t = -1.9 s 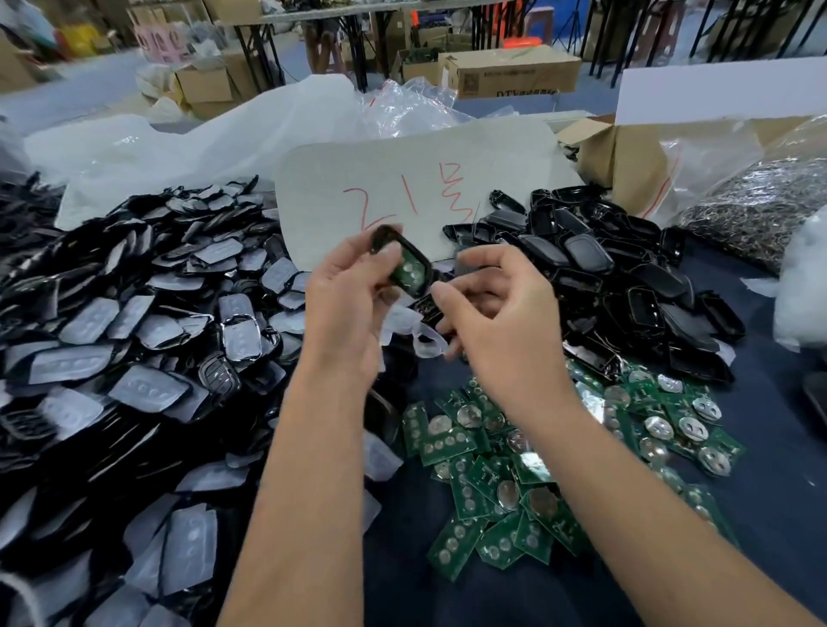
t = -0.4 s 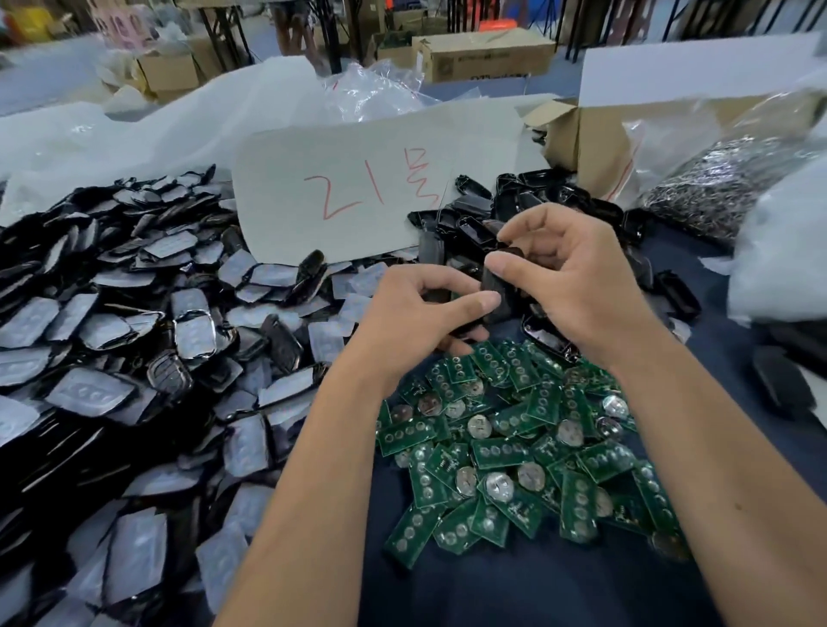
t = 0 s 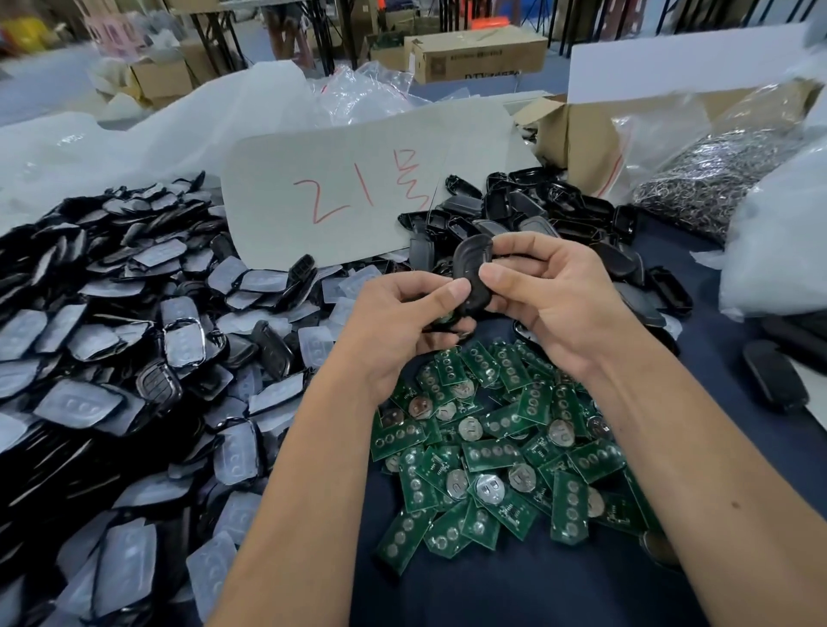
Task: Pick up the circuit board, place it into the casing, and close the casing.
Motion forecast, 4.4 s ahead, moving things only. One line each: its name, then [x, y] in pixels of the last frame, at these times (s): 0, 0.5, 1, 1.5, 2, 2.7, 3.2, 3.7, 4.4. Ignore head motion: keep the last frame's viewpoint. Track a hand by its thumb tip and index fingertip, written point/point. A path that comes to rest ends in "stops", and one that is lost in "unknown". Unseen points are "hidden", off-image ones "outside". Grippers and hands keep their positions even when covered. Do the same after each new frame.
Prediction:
black key fob casing: [446, 314] [449, 292] [448, 281] [442, 281] [451, 275] [476, 288] [464, 294] [462, 297] [455, 298]
green circuit board: [443, 317] [445, 298] [447, 280] [442, 281] [451, 273] hidden hidden hidden hidden
black key fob button cover: [473, 269] [483, 252] [492, 268] [480, 277] [475, 279] [489, 272] [467, 280] [465, 284] [456, 290]
left hand: [463, 289]/[467, 295] [473, 281]/[472, 290] [436, 281]/[450, 263] [443, 287]/[422, 268] [455, 276]/[434, 260] [484, 301]/[481, 278] [470, 295]/[464, 278] [467, 300]/[458, 285] [444, 314]/[433, 290]
right hand: [489, 273]/[489, 251] [464, 256]/[482, 242] [505, 241]/[488, 248] [494, 251]/[476, 254] [476, 258]/[476, 254] [473, 258]/[499, 277] [488, 263]/[479, 260] [483, 271]/[477, 262] [459, 308]/[462, 283]

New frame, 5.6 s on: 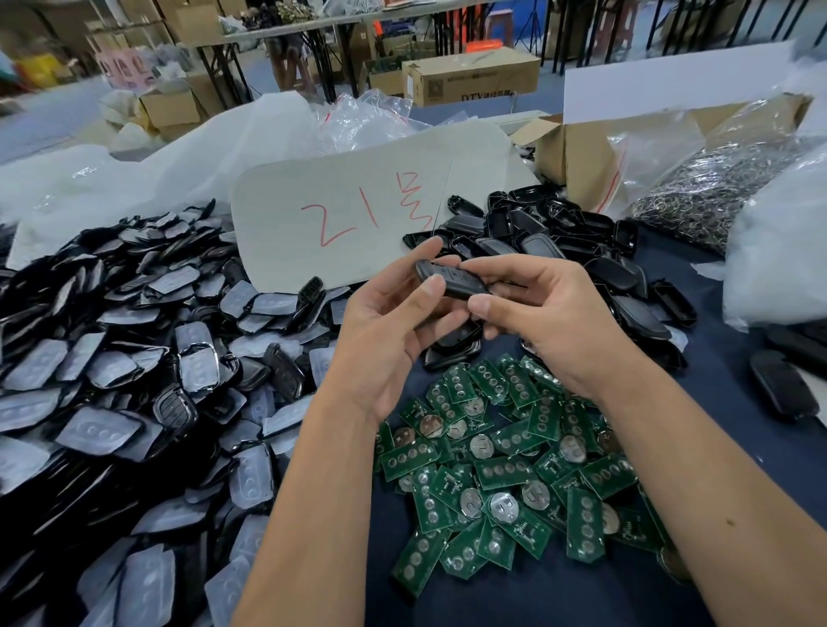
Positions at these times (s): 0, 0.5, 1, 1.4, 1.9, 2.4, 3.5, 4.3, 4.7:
black key fob casing: [450, 284] [447, 282] [457, 285] [465, 290] [473, 304] [615, 304] [728, 345] stops
black key fob button cover: [451, 277] [447, 275] [458, 279] [467, 283] [474, 299] [615, 298] [728, 341] stops
black key fob casing: hidden hidden hidden hidden hidden hidden [578, 301] [230, 322] [228, 317]
left hand: [436, 283]/[442, 248] [438, 288]/[439, 255] [439, 289]/[440, 270] [444, 296]/[446, 275] [456, 307]/[451, 271] [639, 320]/[607, 303] [560, 299]/[560, 299] [224, 338]/[221, 299] [232, 319]/[215, 297]
right hand: [468, 303]/[460, 267] [473, 301]/[459, 261] [487, 264]/[472, 266] [489, 263]/[474, 292] [484, 277]/[477, 301] [638, 287]/[625, 291] [588, 296]/[599, 296] [279, 378]/[289, 374] [318, 398]/[327, 395]

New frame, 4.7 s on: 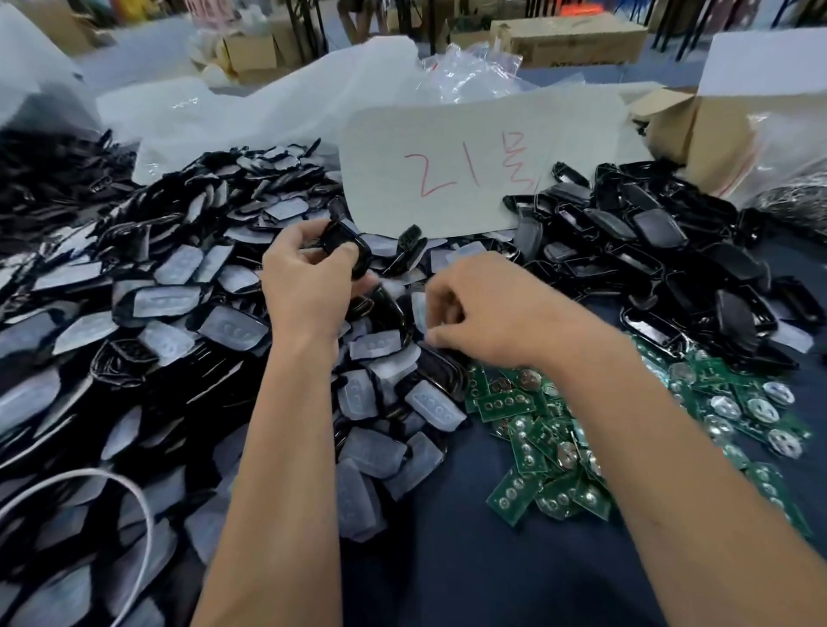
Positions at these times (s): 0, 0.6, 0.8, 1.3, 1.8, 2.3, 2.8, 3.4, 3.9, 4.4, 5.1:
black key fob casing: [344, 248] [467, 253] [495, 252] [549, 277] [561, 286] [555, 280] [553, 255] [345, 232] [306, 231] [307, 232] [484, 226]
green circuit board: hidden hidden [561, 340] [587, 262] [572, 277] [563, 271] [550, 253] [345, 232] [306, 230] [306, 231] [490, 235]
left hand: [347, 251]/[334, 227] [469, 278]/[464, 222] [493, 280]/[497, 217] [519, 285]/[536, 267] [534, 292]/[556, 270] [550, 282]/[548, 266] [546, 271]/[533, 253] [343, 228]/[357, 224] [306, 235]/[313, 224] [310, 237]/[314, 222] [477, 234]/[503, 222]
right hand: [423, 336]/[433, 335] [501, 434]/[506, 394] [522, 376]/[538, 366] [599, 254]/[601, 244] [590, 265]/[594, 269] [566, 273]/[590, 277] [564, 256]/[573, 258] [397, 346]/[388, 341] [360, 430]/[351, 380] [351, 408]/[355, 390] [583, 223]/[575, 219]

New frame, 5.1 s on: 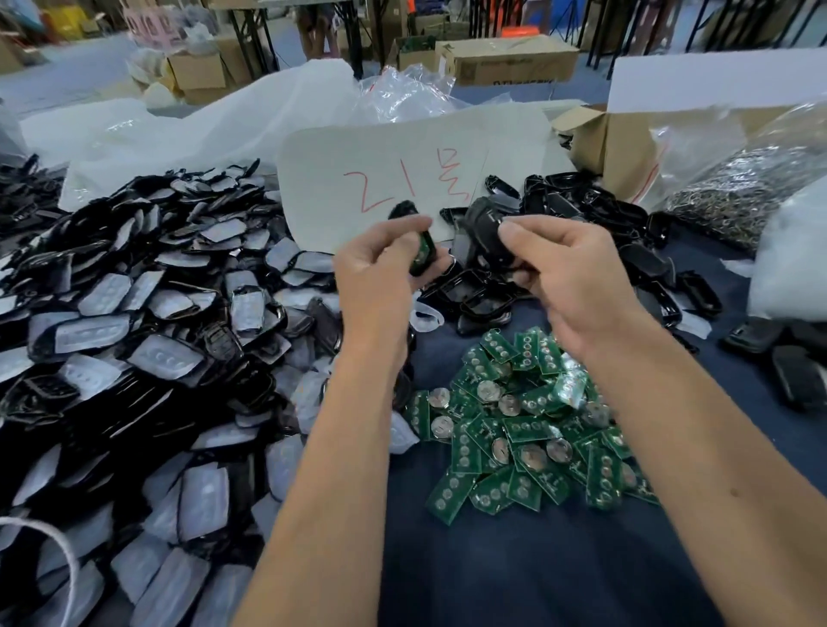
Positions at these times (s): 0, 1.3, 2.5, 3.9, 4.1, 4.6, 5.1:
black key fob casing: [412, 238] [490, 293] [494, 265] [504, 286] [504, 291] [511, 291] [488, 271]
green circuit board: [419, 246] hidden [494, 263] hidden hidden hidden hidden
black key fob button cover: [490, 233] [526, 257] [515, 275] [510, 276] [507, 283] [513, 285] [489, 265]
left hand: [407, 246]/[429, 233] [505, 281]/[514, 281] [499, 271]/[485, 267] [505, 299]/[500, 283] [501, 305]/[491, 289] [502, 308]/[494, 264] [506, 293]/[482, 278]
right hand: [500, 231]/[491, 228] [510, 263]/[521, 254] [520, 265]/[511, 262] [528, 274]/[515, 261] [523, 281]/[512, 268] [496, 308]/[498, 282] [510, 260]/[512, 285]

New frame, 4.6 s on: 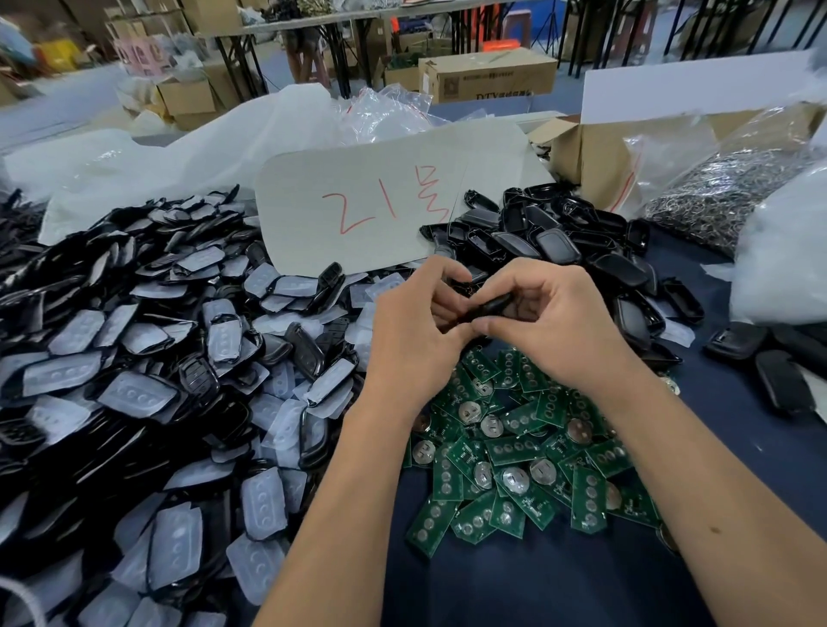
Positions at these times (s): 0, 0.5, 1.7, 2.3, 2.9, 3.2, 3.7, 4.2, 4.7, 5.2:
black key fob casing: [488, 310] [463, 292] [739, 331] hidden hidden hidden hidden hidden hidden hidden
black key fob button cover: [490, 304] [463, 285] [740, 325] hidden hidden hidden hidden hidden hidden hidden
black key fob casing: hidden hidden hidden [684, 296] [397, 312] [308, 327] [327, 323] [424, 304] [450, 312] [444, 302]
green circuit board: hidden hidden hidden hidden [441, 519] [441, 519] [441, 522] [458, 292] [459, 306] [448, 302]
left hand: [481, 327]/[469, 284] [481, 313]/[457, 299] [776, 335]/[719, 322] [670, 317]/[681, 312] [370, 298]/[379, 296] [279, 318]/[287, 315] [302, 314]/[307, 308] [398, 304]/[407, 296] [427, 312]/[442, 299] [428, 302]/[436, 290]
right hand: [474, 327]/[474, 302] [485, 280]/[487, 305] [755, 305]/[749, 319] [682, 313]/[701, 292] [431, 362]/[430, 339] [307, 487]/[297, 465] [446, 553]/[422, 519] [456, 297]/[454, 293] [474, 301]/[476, 302] [464, 297]/[471, 304]

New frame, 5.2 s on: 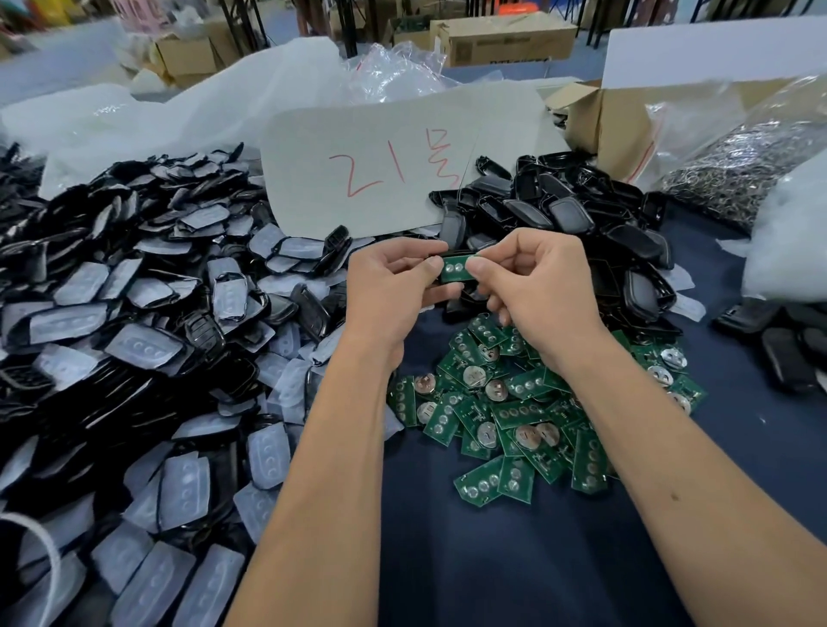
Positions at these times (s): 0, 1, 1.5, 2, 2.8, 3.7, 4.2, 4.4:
black key fob casing: [452, 266] [274, 243] [263, 238] [229, 239] [467, 305] [484, 300] [476, 274] [475, 271]
green circuit board: [456, 268] [278, 247] [266, 241] [234, 241] [464, 307] [479, 302] hidden hidden
black key fob button cover: hidden hidden hidden hidden [509, 296] [508, 257] [502, 235] [511, 238]
left hand: [436, 266]/[445, 253] [270, 230]/[273, 226] [267, 246]/[244, 212] [228, 243]/[216, 214] [478, 275]/[481, 298] [490, 276]/[498, 284] [483, 247]/[486, 260] [493, 260]/[484, 267]
right hand: [473, 262]/[480, 269] [339, 508]/[310, 471] [329, 462]/[320, 465] [304, 443]/[275, 451] [507, 289]/[491, 276] [524, 256]/[517, 234] [512, 235]/[516, 231] [495, 240]/[504, 240]

